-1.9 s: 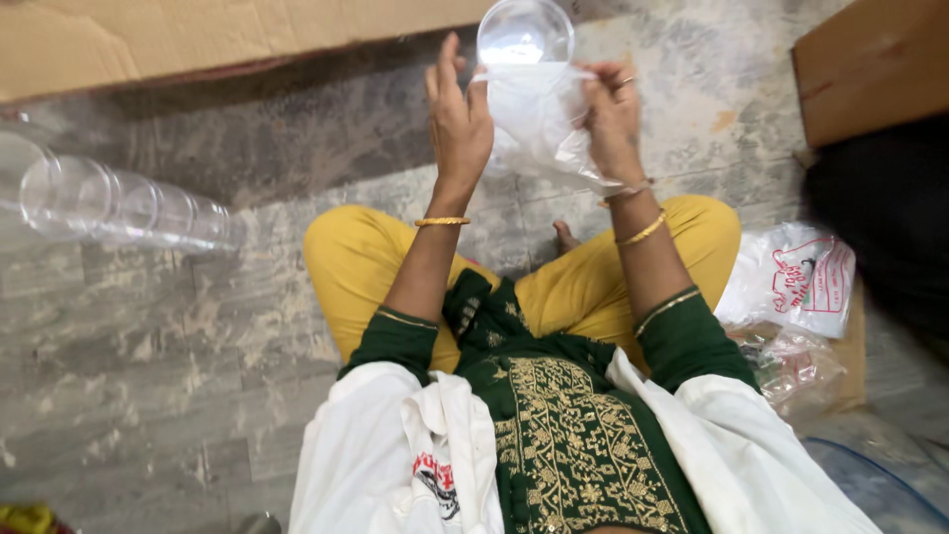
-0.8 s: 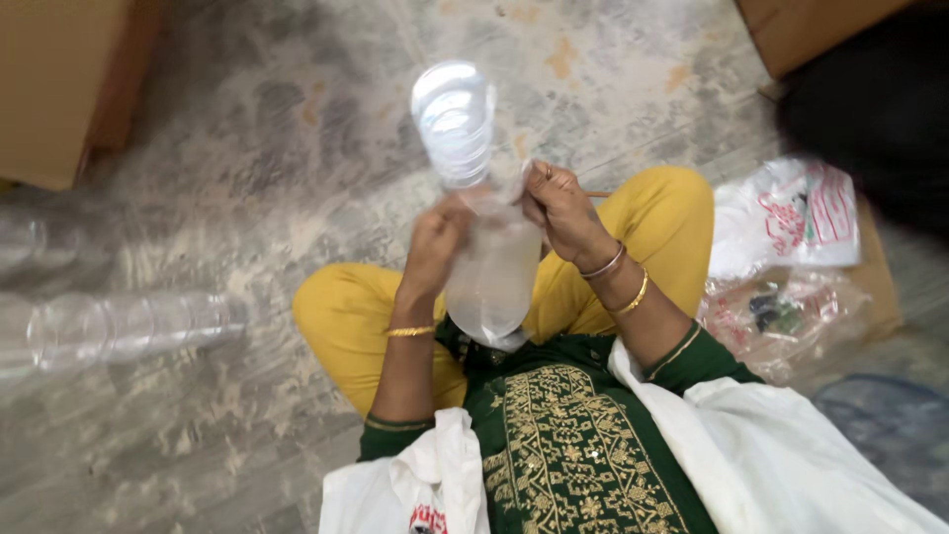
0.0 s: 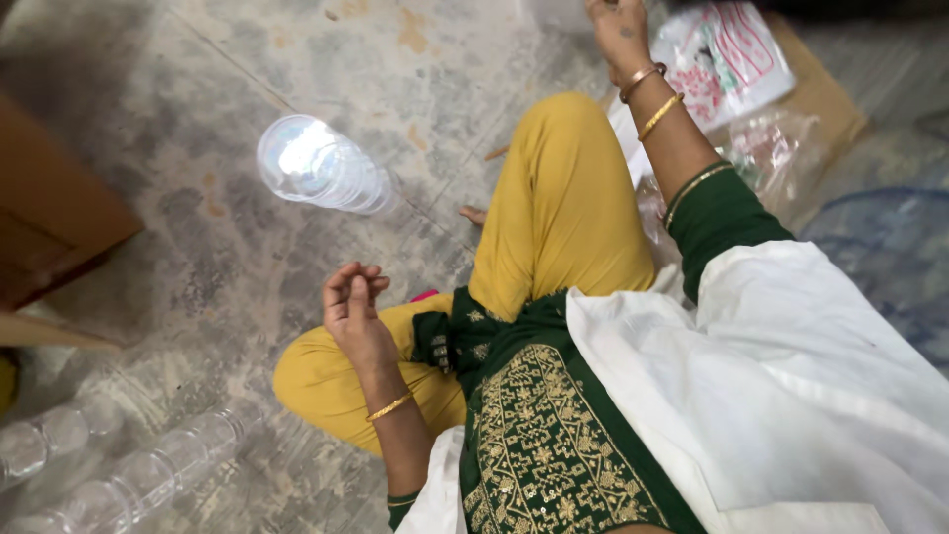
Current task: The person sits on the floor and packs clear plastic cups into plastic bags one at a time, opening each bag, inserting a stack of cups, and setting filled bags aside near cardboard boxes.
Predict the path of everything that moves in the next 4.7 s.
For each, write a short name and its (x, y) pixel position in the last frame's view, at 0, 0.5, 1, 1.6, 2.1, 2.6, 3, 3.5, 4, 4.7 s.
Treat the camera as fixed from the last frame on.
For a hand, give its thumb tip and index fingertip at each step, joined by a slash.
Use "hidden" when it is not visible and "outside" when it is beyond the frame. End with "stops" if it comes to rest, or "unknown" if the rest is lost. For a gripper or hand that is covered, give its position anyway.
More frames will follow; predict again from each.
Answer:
clear plastic bag: (560, 15) hidden hidden hidden hidden hidden outside stops
clear plastic cup: (560, 15) hidden hidden hidden hidden hidden hidden hidden outside outside
bunch of thin plastic bags: hidden (638, 120) (637, 110) (643, 107) (652, 107) (698, 82) (561, 154) (535, 111) (521, 111) (463, 193)
left hand: (357, 280)/(354, 268) (370, 261)/(367, 251) (361, 275)/(358, 266) (374, 271)/(371, 260) (375, 275)/(373, 265) (437, 248)/(402, 220) (517, 181)/(502, 142) (452, 219)/(459, 200) (467, 240)/(472, 228) (474, 266)/(408, 192)
right hand: outside (622, 168)/(641, 125) (646, 117)/(628, 109) (609, 151)/(603, 135) (684, 62)/(681, 50) outside (557, 109)/(555, 85) (671, 39)/(556, 39) (606, 51)/(556, 46) (496, 223)/(500, 225)

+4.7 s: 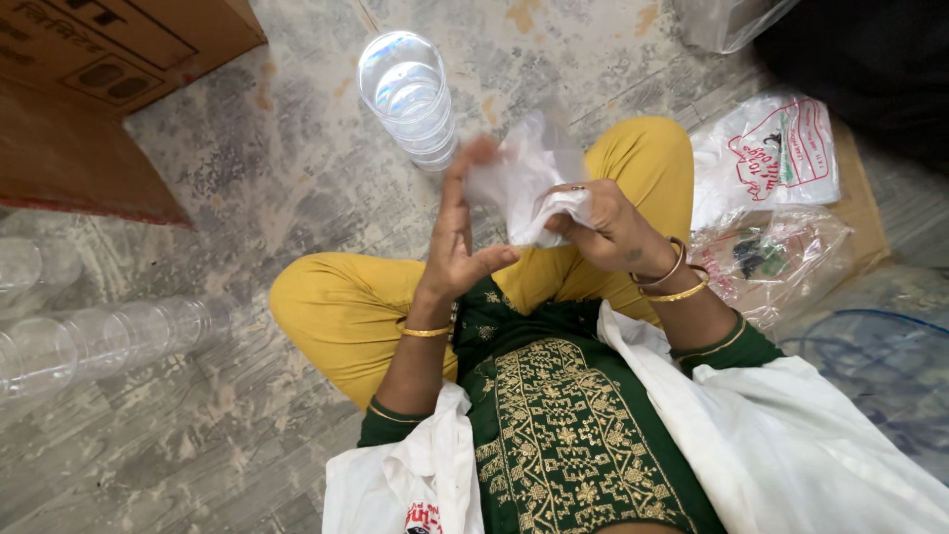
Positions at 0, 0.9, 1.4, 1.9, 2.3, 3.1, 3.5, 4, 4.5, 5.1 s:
bunch of thin plastic bags: (534, 181) (550, 170) (541, 187) (565, 194) (565, 182) (548, 205) (546, 210) (547, 211) (536, 210) (536, 213)
left hand: (523, 253)/(485, 159) (521, 224)/(508, 199) (506, 208)/(503, 213) (519, 212)/(512, 231) (523, 192)/(514, 209) (491, 197)/(485, 193) (487, 199)/(479, 193) (487, 202)/(481, 211) (482, 194)/(478, 199) (503, 205)/(493, 198)
right hand: (551, 221)/(554, 225) (568, 190)/(554, 188) (561, 176)/(559, 180) (516, 204)/(510, 204) (538, 151)/(524, 166) (537, 162)/(518, 169) (518, 173)/(534, 163) (538, 149)/(538, 174) (522, 180)/(543, 175) (520, 175)/(526, 180)

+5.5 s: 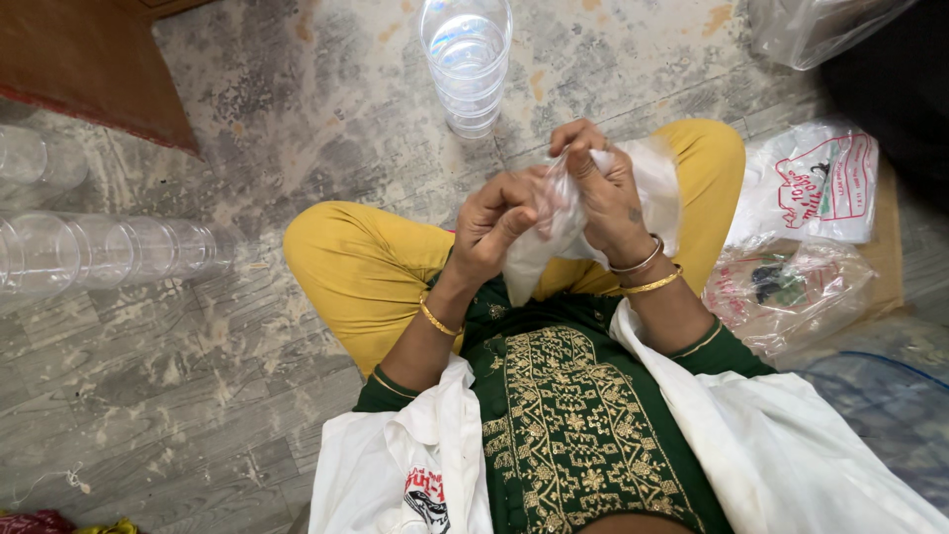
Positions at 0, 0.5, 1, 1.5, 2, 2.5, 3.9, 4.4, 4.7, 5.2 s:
bunch of thin plastic bags: (575, 211) (599, 186) (649, 103) (634, 127) (653, 87) (682, 121) (642, 199) (560, 190) (550, 171) (552, 188)
clear plastic bag: hidden (534, 168) (488, 88) (499, 114) (605, 225) (498, 42) outside outside hidden hidden
clear plastic cup: hidden (467, 30) (473, 25) (501, 78) (616, 280) (504, 42) (675, 3) (675, 3) hidden hidden
left hand: (532, 212)/(531, 212) (467, 174)/(448, 155) (426, 51)/(417, 27) (428, 87)/(434, 78) (558, 194)/(555, 210) (460, 12)/(496, 28) (621, 191)/(630, 156) (534, 168)/(516, 141) (520, 160)/(506, 152) (520, 149)/(508, 151)
right hand: (578, 147)/(565, 167) (608, 137)/(624, 139) (539, 23)/(539, 20) (555, 51)/(531, 77) (594, 62)/(599, 115) (751, 100)/(756, 116) (670, 172)/(683, 167) (579, 149)/(595, 130) (555, 131)/(567, 136) (545, 136)/(565, 140)

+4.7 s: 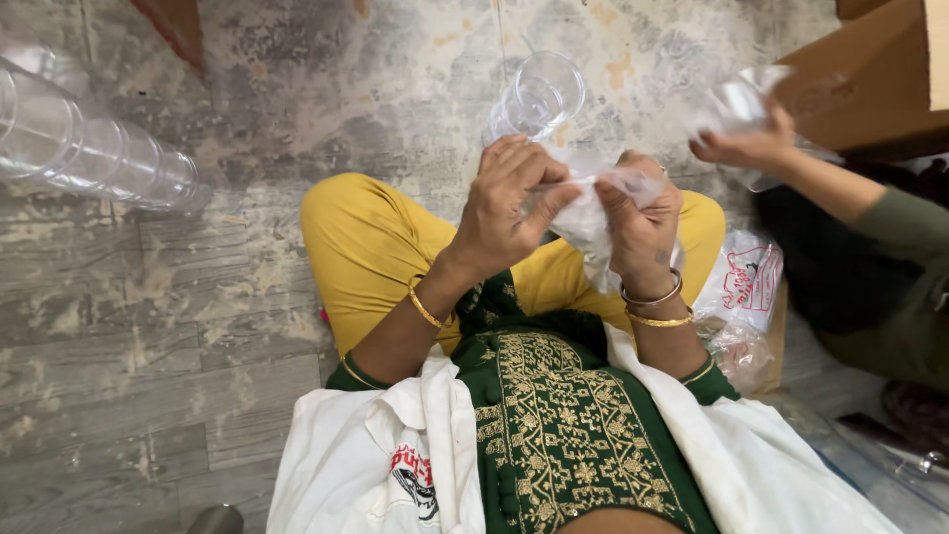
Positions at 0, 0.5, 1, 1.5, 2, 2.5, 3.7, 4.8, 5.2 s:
bunch of thin plastic bags: (590, 211) (588, 225) (588, 247) (577, 222) (593, 222) (692, 164) (696, 215) (745, 196) (759, 193)
clear plastic bag: hidden hidden hidden hidden (534, 179) (582, 167) (589, 187) hidden hidden
clear plastic cup: (544, 92) (544, 92) (544, 92) (544, 92) (544, 92) hidden (572, 124) hidden hidden
tall stack of clear plastic cups: (92, 151) (92, 151) (92, 151) (92, 151) (92, 151) (92, 151) (92, 151) (92, 151) (98, 171)
left hand: (578, 193)/(565, 182) (578, 184)/(564, 183) (599, 229)/(584, 214) (536, 239)/(537, 206) (486, 166)/(488, 146) (509, 101)/(513, 78) (521, 106)/(539, 95) (262, 157)/(190, 177) (229, 157)/(107, 197)
right hand: (594, 179)/(604, 186) (588, 180)/(603, 189) (612, 184)/(600, 201) (638, 158)/(615, 186) (598, 189)/(605, 189) (631, 100)/(618, 112) (610, 154)/(617, 164) (750, 110)/(754, 111) (790, 138)/(796, 133)

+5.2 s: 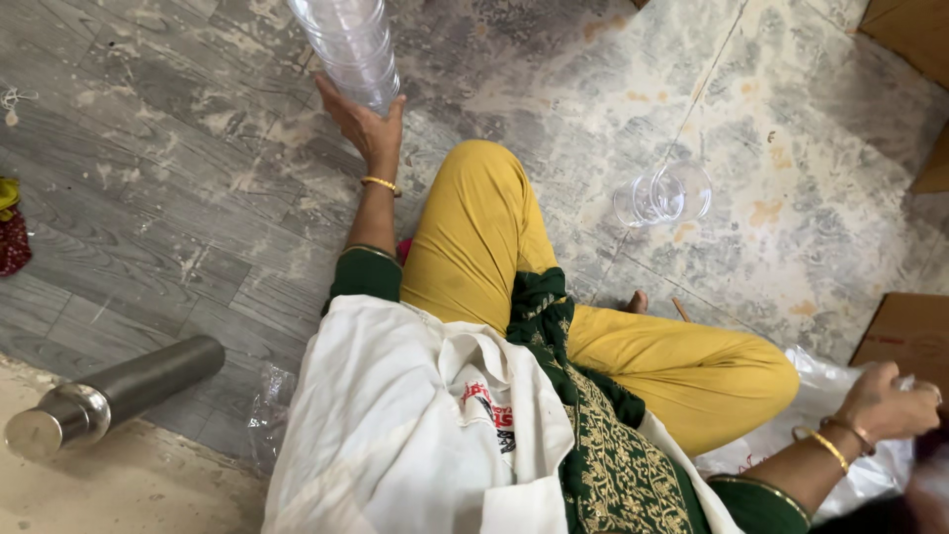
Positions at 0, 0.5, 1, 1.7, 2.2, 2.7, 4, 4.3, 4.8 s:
bunch of thin plastic bags: (830, 408) (809, 363) (798, 345) (746, 343) (731, 344) (724, 340) (667, 306) (672, 315) (653, 339)
tall stack of clear plastic cups: (350, 42) (345, 25) (392, 21) (605, 130) (700, 172) stops
left hand: (407, 90)/(307, 63) (409, 88)/(311, 57) (434, 104)/(341, 47) (578, 198)/(542, 97) (642, 221)/(648, 124) (638, 223)/(653, 132) (634, 329)/(665, 302) (637, 335)/(674, 275) (606, 327)/(618, 311)
right hand: (893, 378)/(902, 377) (861, 370)/(867, 370) (837, 359)/(841, 359) (789, 372)/(788, 377) (772, 370)/(767, 382) (765, 362)/(763, 375) (702, 311)/(703, 319) (683, 338)/(745, 314) (667, 390)/(771, 388)

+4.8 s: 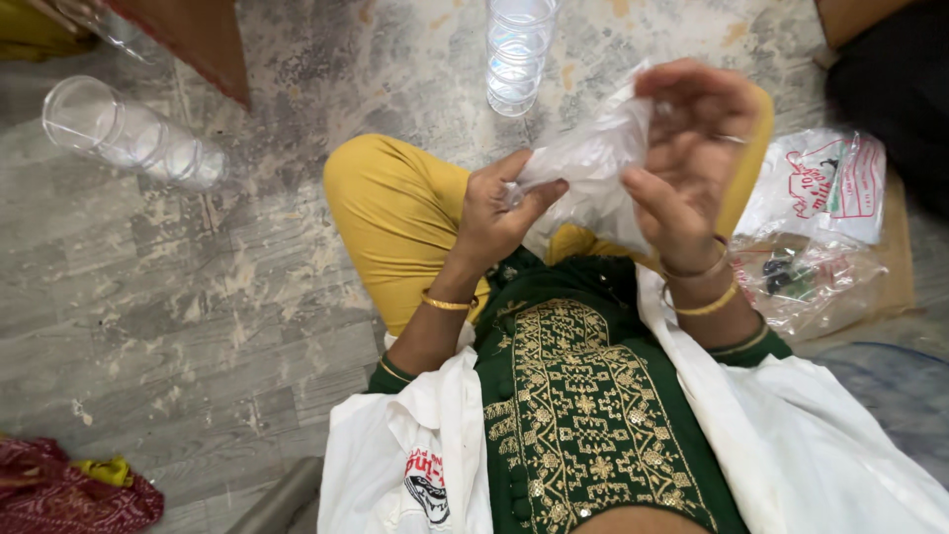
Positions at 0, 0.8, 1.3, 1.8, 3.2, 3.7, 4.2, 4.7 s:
bunch of thin plastic bags: (593, 163) (587, 124) (604, 100) (601, 96) (739, 30) (787, 42) (732, 106) (663, 131)
clear plastic bag: hidden hidden hidden hidden (622, 75) (638, 142) hidden hidden
clear plastic cup: hidden hidden hidden hidden (591, 123) (619, 180) hidden hidden
left hand: (559, 192)/(557, 171) (555, 183)/(542, 155) (557, 104)/(547, 84) (595, 122)/(575, 98) outside (628, 76)/(643, 100) (629, 74)/(635, 65) (680, 73)/(682, 67)
right hand: (633, 190)/(707, 103) (581, 124)/(572, 121) (602, 90)/(614, 92) (622, 74)/(620, 96) outside/(648, 38) (740, 33)/(767, 16) (822, 93)/(823, 98) (725, 78)/(724, 89)

